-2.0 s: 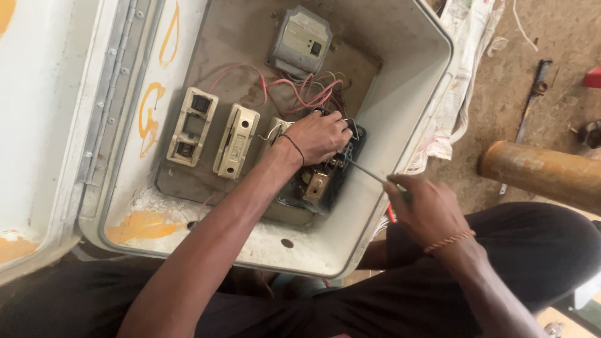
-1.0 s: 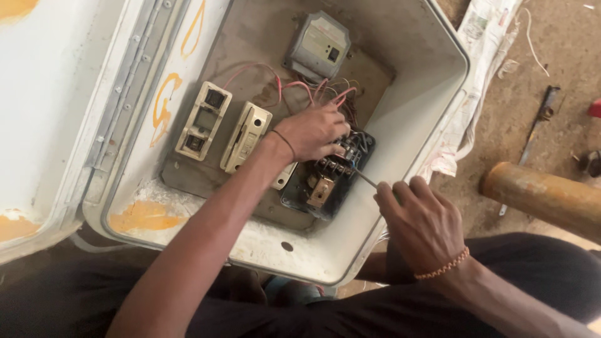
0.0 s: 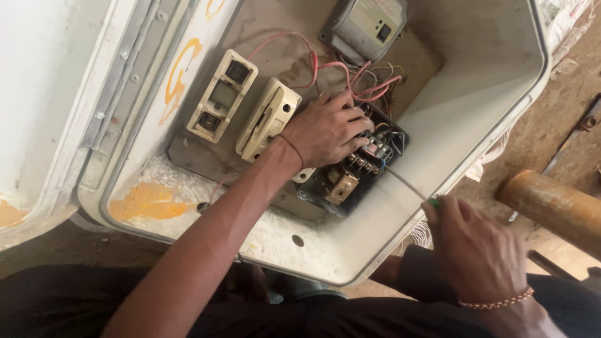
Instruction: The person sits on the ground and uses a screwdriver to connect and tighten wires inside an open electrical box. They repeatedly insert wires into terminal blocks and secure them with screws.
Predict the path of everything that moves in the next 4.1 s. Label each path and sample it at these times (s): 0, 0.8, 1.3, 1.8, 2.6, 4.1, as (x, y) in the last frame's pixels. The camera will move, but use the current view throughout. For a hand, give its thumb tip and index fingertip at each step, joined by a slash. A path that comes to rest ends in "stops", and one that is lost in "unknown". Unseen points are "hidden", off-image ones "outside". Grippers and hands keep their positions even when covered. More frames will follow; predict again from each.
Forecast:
long green-handled screwdriver: (424, 197) (421, 201) (422, 197) (421, 199) (421, 200) (408, 176)
left hand: (366, 144)/(367, 127) (371, 145)/(377, 144) (381, 143)/(384, 143) (367, 147)/(379, 146) (377, 144)/(387, 144) (366, 140)/(390, 136)
right hand: (425, 215)/(442, 216) (421, 218)/(439, 210) (420, 212)/(439, 203) (421, 209)/(445, 222) (418, 210)/(438, 218) (417, 193)/(429, 183)

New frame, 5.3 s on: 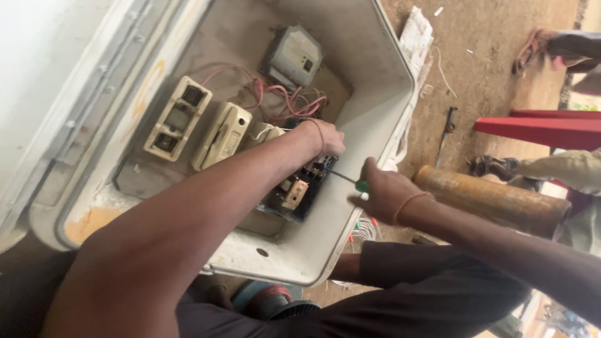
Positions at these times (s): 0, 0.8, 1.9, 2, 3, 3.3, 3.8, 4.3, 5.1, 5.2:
long green-handled screwdriver: (355, 182) (349, 178) (355, 180) (355, 180) (392, 199) (414, 204) (410, 209) (399, 202) (360, 187) (361, 184)
left hand: (311, 156)/(325, 154) (303, 159)/(319, 156) (309, 158)/(324, 155) (305, 158)/(321, 154) (291, 159)/(296, 153) (276, 155)/(289, 152) (277, 155)/(287, 151) (274, 152)/(285, 146) (296, 153)/(303, 146) (310, 161)/(328, 159)
right hand: (352, 187)/(365, 175) (364, 189)/(374, 186) (350, 190)/(369, 188) (352, 191)/(369, 187) (406, 223)/(409, 205) (424, 231)/(430, 207) (421, 234)/(427, 211) (409, 224)/(409, 204) (369, 200)/(370, 187) (370, 198)/(371, 184)

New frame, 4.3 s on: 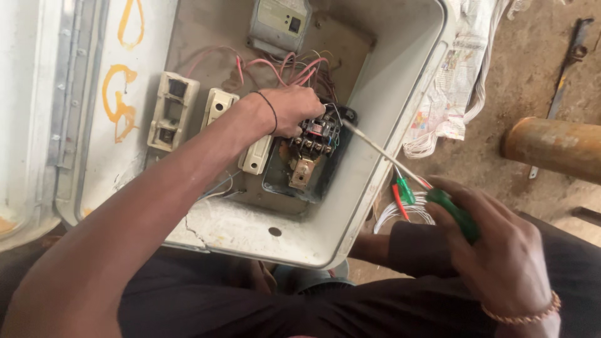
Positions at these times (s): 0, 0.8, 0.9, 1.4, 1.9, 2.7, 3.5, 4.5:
long green-handled screwdriver: (418, 180) (359, 163) (360, 160) (360, 141) (341, 151) (328, 155) (327, 156) (330, 141)
left hand: (295, 126)/(306, 119) (312, 126)/(321, 116) (324, 133)/(346, 129) (331, 136)/(347, 146) (312, 142)/(333, 147) (315, 142)/(325, 148) (316, 141)/(326, 146) (309, 133)/(321, 122)
right hand: (429, 209)/(433, 182) (368, 179)/(374, 163) (370, 177)/(375, 158) (381, 161)/(385, 139) (354, 176)/(365, 155) (342, 181)/(341, 161) (339, 186)/(345, 166) (343, 122)/(332, 130)

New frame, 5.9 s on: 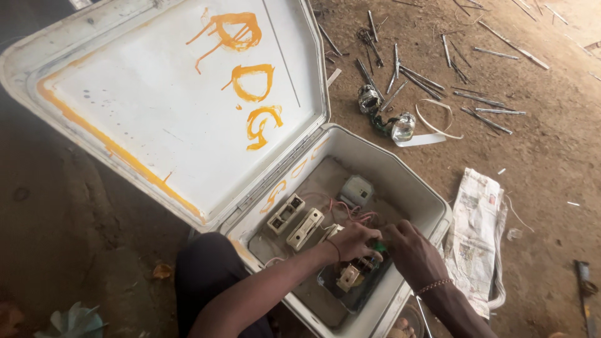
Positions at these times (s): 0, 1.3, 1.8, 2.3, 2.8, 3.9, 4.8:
left hand: (383, 259)/(380, 242) (370, 261)/(379, 258) (370, 263)/(381, 259) (373, 268)/(375, 255) (372, 268)/(367, 254) (378, 269)/(381, 258) (369, 276)/(380, 269)
right hand: (385, 245)/(386, 235) (388, 252)/(381, 242) (392, 259)/(384, 255) (388, 260)/(379, 249) (383, 258)/(380, 244) (391, 255)/(386, 246) (396, 263)/(386, 260)

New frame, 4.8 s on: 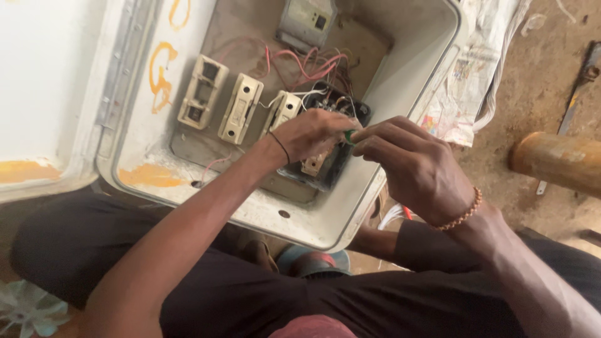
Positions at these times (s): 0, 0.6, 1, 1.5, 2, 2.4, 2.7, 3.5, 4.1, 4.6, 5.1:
long green-handled screwdriver: (349, 137) (353, 112) (355, 102) (356, 90) (355, 127) (361, 127) (364, 120) (438, 43) (407, 58) stops
left hand: (338, 141)/(352, 130) (350, 115)/(359, 114) (360, 119)/(365, 107) (352, 120)/(360, 114) (358, 128)/(357, 119) (352, 127)/(360, 117) (358, 135)/(352, 112) (317, 129)/(331, 106) (314, 126)/(324, 117) (310, 127)/(322, 118) (315, 126)/(323, 120)
right hand: (378, 150)/(363, 152) (354, 92)/(352, 113) (371, 101)/(367, 86) (348, 98)/(347, 71) (353, 136)/(354, 118) (364, 138)/(361, 129) (354, 131)/(375, 121) (465, 58)/(458, 51) (427, 70)/(421, 69) (427, 75)/(423, 71) (431, 78)/(427, 76)

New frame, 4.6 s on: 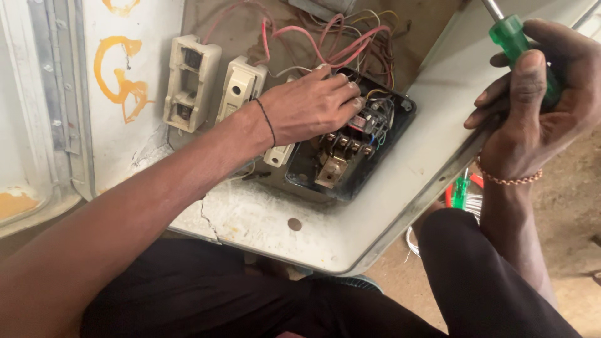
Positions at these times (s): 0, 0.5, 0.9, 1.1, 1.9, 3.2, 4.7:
long green-handled screwdriver: (502, 24) (505, 23) (573, 201) (475, 228) (419, 190) (410, 187) (425, 164)
left hand: (334, 113)/(351, 99) (342, 111)/(353, 102) (360, 119)/(362, 104) (372, 118)/(377, 101) (370, 126)/(381, 107) (372, 122)/(386, 104) (376, 119)/(389, 102)
right hand: (534, 60)/(527, 43) (539, 62)/(531, 51) (550, 227)/(577, 178) (485, 285)/(491, 230) (426, 238)/(421, 195) (420, 234)/(412, 188) (428, 197)/(464, 204)

